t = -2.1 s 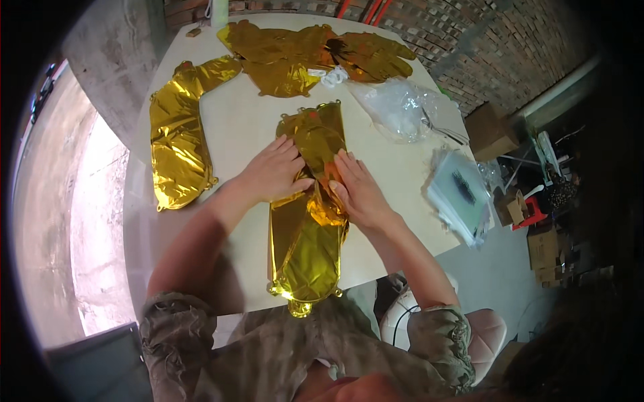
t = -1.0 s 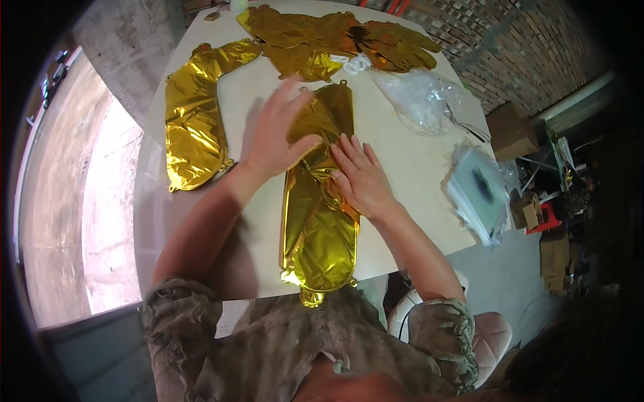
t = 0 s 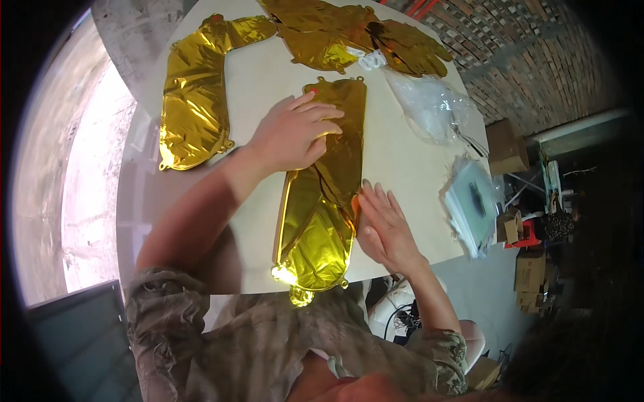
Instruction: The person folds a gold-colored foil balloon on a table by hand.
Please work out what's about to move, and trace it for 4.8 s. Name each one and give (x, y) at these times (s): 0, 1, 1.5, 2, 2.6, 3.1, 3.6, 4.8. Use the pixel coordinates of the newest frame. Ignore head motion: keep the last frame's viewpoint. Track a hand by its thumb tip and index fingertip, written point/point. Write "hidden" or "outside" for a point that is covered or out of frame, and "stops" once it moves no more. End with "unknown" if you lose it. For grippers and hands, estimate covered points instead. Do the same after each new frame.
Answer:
gold foil balloon: (323, 188) (322, 179) (323, 181) (320, 182) (312, 177) (305, 174) (306, 171) (300, 170)
left hand: (322, 141)/(334, 132) (327, 160)/(341, 144) (328, 162)/(337, 145) (327, 162)/(335, 146) (285, 96)/(281, 90) (305, 122)/(295, 107) (311, 136)/(319, 118) (311, 83)/(302, 86)
right hand: (367, 228)/(362, 196) (348, 139)/(347, 111) (346, 158)/(347, 123) (344, 235)/(338, 194) (333, 146)/(347, 111) unknown

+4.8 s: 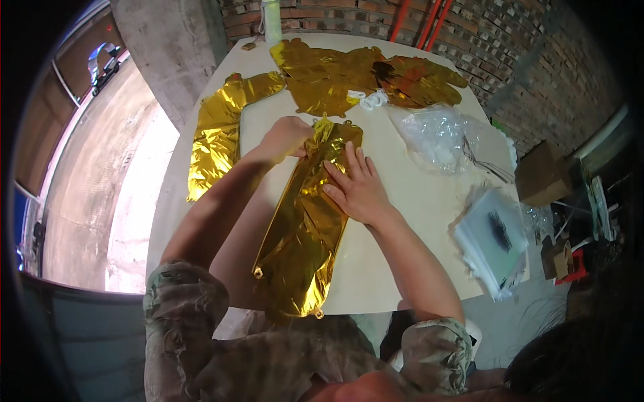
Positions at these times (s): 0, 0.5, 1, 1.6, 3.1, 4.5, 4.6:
gold foil balloon: (309, 211) (310, 211) (309, 214) (311, 218) (318, 222) stops
left hand: (314, 131)/(308, 134) (325, 132)/(318, 140) (328, 138)/(318, 142) (318, 170)/(316, 140) (306, 253)/(334, 207) unknown

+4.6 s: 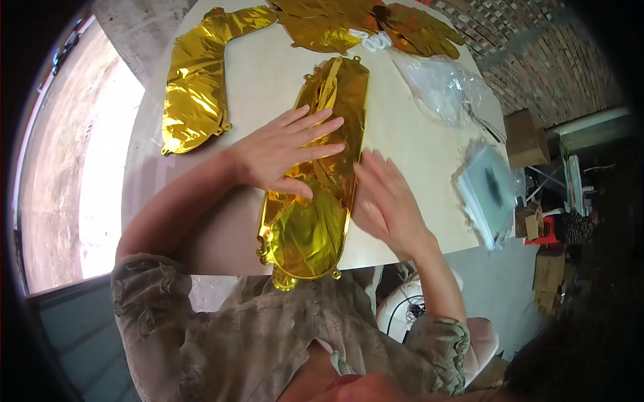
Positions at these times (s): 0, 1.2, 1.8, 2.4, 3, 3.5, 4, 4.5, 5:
right hand: (364, 206)/(357, 170) (339, 196)/(333, 158) (331, 169)/(331, 131) (325, 167)/(330, 129) (324, 168)/(328, 130) unknown

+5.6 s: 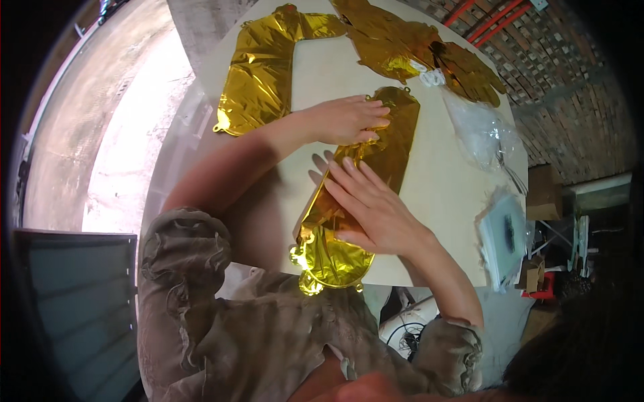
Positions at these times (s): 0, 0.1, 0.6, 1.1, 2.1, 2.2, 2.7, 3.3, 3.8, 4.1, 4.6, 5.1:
left hand: (372, 138)/(385, 122) (373, 138)/(385, 122) (375, 138)/(386, 122) (378, 135)/(388, 121) (377, 137)/(389, 123) (378, 136)/(392, 123) (375, 138)/(388, 127) (374, 138)/(387, 126) (372, 141)/(386, 128) (371, 142)/(389, 126) (369, 129)/(385, 110) (335, 145)/(358, 146)
right hand: (335, 243)/(326, 185) (313, 260)/(297, 209) (383, 278)/(380, 256) (338, 291)/(332, 283) (390, 232)/(390, 201) (386, 233)/(384, 202) (370, 245)/(372, 207) (383, 248)/(376, 223) (376, 215)/(359, 171) (370, 212)/(356, 171) stops

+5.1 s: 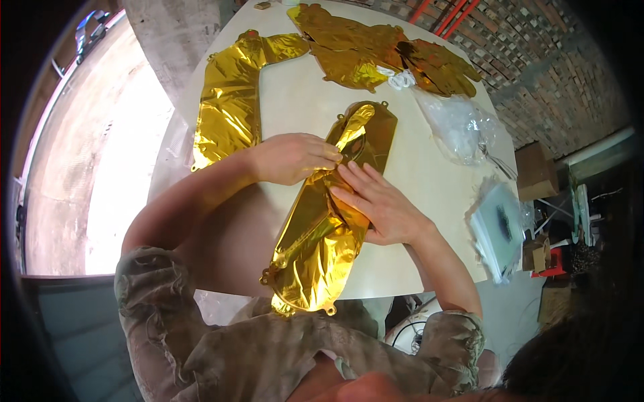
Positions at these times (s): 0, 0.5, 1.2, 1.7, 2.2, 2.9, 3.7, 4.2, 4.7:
gold foil balloon: (334, 205) (336, 205) (362, 151) (345, 162) (336, 161) (333, 166) (333, 165) stops
left hand: (312, 167)/(334, 164) (315, 166)/(334, 166) (325, 166)/(311, 161) (319, 184)/(310, 197) (308, 193)/(299, 203) (306, 196)/(295, 166) (336, 240)/(338, 189) (334, 234)/(337, 179) (310, 217)/(331, 178)
right hand: (353, 228)/(334, 188) (360, 241)/(338, 216) (386, 159)/(367, 166) (377, 196)/(384, 169) (367, 196)/(383, 165) (368, 200)/(377, 174) (368, 200)/(377, 184) (366, 195)/(371, 184) (363, 191)/(371, 181)

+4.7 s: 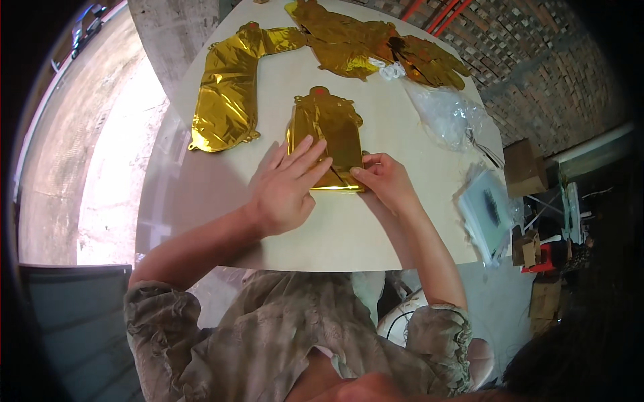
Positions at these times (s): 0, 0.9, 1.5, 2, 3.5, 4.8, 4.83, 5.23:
left hand: (303, 193)/(323, 156) (315, 177)/(330, 144) (299, 171)/(285, 146) (327, 191)/(331, 153) (323, 156)/(332, 129) (304, 141)/(292, 145) stops
right hand: (353, 172)/(360, 163) (357, 177)/(369, 159) (356, 171)/(365, 157) (352, 176)/(365, 157) (342, 201)/(347, 163) (370, 151)/(368, 137) (374, 148)/(371, 138) (356, 152)/(361, 140)

